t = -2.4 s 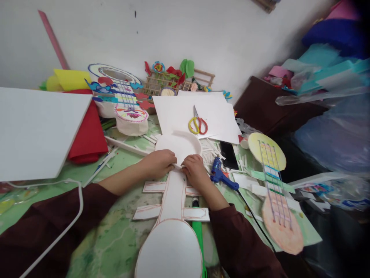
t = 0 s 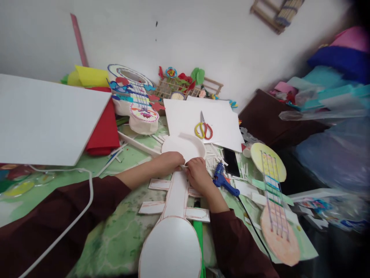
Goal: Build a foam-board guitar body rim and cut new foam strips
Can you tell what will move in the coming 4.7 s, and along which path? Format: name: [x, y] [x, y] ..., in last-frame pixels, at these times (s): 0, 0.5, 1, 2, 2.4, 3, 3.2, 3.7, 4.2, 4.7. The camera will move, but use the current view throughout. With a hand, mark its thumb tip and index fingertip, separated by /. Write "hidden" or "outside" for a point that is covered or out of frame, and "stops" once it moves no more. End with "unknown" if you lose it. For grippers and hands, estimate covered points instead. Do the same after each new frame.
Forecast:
long white foam strip: [182, 167] [184, 166] [181, 165] [172, 163] [172, 163] [175, 164] stops
left hand: [180, 168]/[180, 168] [179, 168]/[182, 164] [183, 168]/[182, 164] [163, 157]/[165, 159] [163, 156]/[164, 159] [168, 161]/[170, 161] stops
right hand: [186, 169]/[185, 169] [204, 161]/[200, 158] [183, 167]/[183, 169] [183, 166]/[183, 171] [184, 167]/[183, 171] [182, 167]/[183, 170] [181, 171]/[182, 164] [185, 169]/[185, 171] [189, 172]/[187, 166] [192, 167]/[189, 168]

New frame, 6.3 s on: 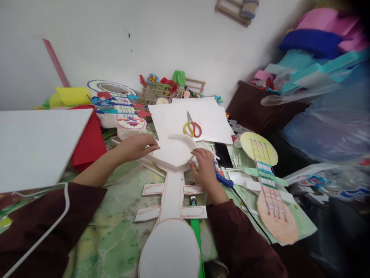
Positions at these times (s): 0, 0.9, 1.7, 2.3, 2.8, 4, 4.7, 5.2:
long white foam strip: [165, 164] [166, 165] [174, 168] [175, 167] [175, 166] [174, 168] [172, 166] [171, 167]
blue hot glue gun: [220, 177] [220, 177] [220, 177] [220, 177] [220, 177] [220, 177] [213, 172] [211, 173]
left hand: [159, 148]/[156, 149] [166, 141]/[164, 139] [170, 169]/[174, 168] [171, 169]/[174, 168] [173, 169]/[174, 167] stops
right hand: [190, 162]/[190, 154] [206, 204]/[203, 193] [180, 168]/[178, 169] [181, 166]/[178, 169] [182, 167]/[177, 165] [185, 165]/[180, 158] [221, 182]/[218, 176] [210, 179]/[212, 177]

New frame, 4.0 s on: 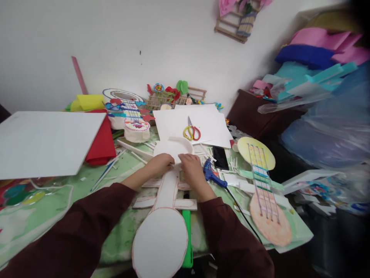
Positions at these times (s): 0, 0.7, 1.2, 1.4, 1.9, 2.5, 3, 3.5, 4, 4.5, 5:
blue hot glue gun: [211, 175] [211, 173] [205, 172] [190, 180] [186, 179] [185, 178] [185, 178] [186, 178] [186, 177] [184, 180] [207, 169]
right hand: [183, 164]/[178, 157] [216, 182]/[213, 176] [205, 177]/[207, 176] [191, 185]/[194, 185] [188, 185]/[191, 184] [187, 182]/[192, 183] [185, 182]/[192, 183] [185, 182]/[193, 183] [186, 181]/[193, 183] [185, 183]/[193, 185] [212, 175]/[212, 175]

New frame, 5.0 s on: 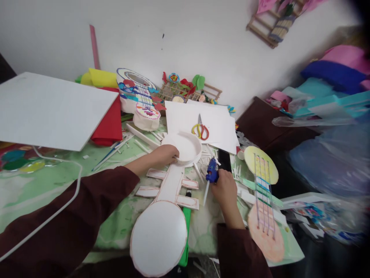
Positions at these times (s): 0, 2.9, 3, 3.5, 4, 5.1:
white foam-board guitar cutout: [171, 182] [192, 150] [197, 162] [199, 165] [196, 166] [190, 164]
long white foam strip: [176, 160] [176, 160] [185, 175] [198, 189] [193, 187] [172, 176]
blue hot glue gun: [213, 171] hidden [223, 174] [208, 159] [203, 159] [206, 196]
left hand: [174, 160]/[176, 159] [147, 168]/[146, 157] [157, 188]/[156, 179] [187, 213]/[199, 207] [197, 209]/[195, 208] [164, 194]/[169, 181]

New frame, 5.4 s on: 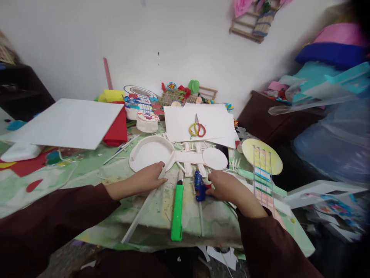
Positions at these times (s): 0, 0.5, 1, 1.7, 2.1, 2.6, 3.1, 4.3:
blue hot glue gun: [200, 186] [199, 187] [199, 187] [199, 187] [199, 187] [200, 186] [200, 188] [180, 177]
left hand: [166, 179]/[165, 171] [159, 177]/[163, 171] [155, 169]/[163, 165] [155, 171]/[162, 167] [155, 169]/[161, 167] [154, 168]/[155, 170] [155, 167]/[157, 169] [156, 166]/[158, 169]
right hand: [208, 190]/[210, 185] [172, 163]/[168, 163] [172, 161]/[170, 163] [173, 161]/[170, 163] [173, 162]/[167, 160] [201, 188]/[204, 182] [207, 200]/[203, 182] [176, 176]/[176, 177]

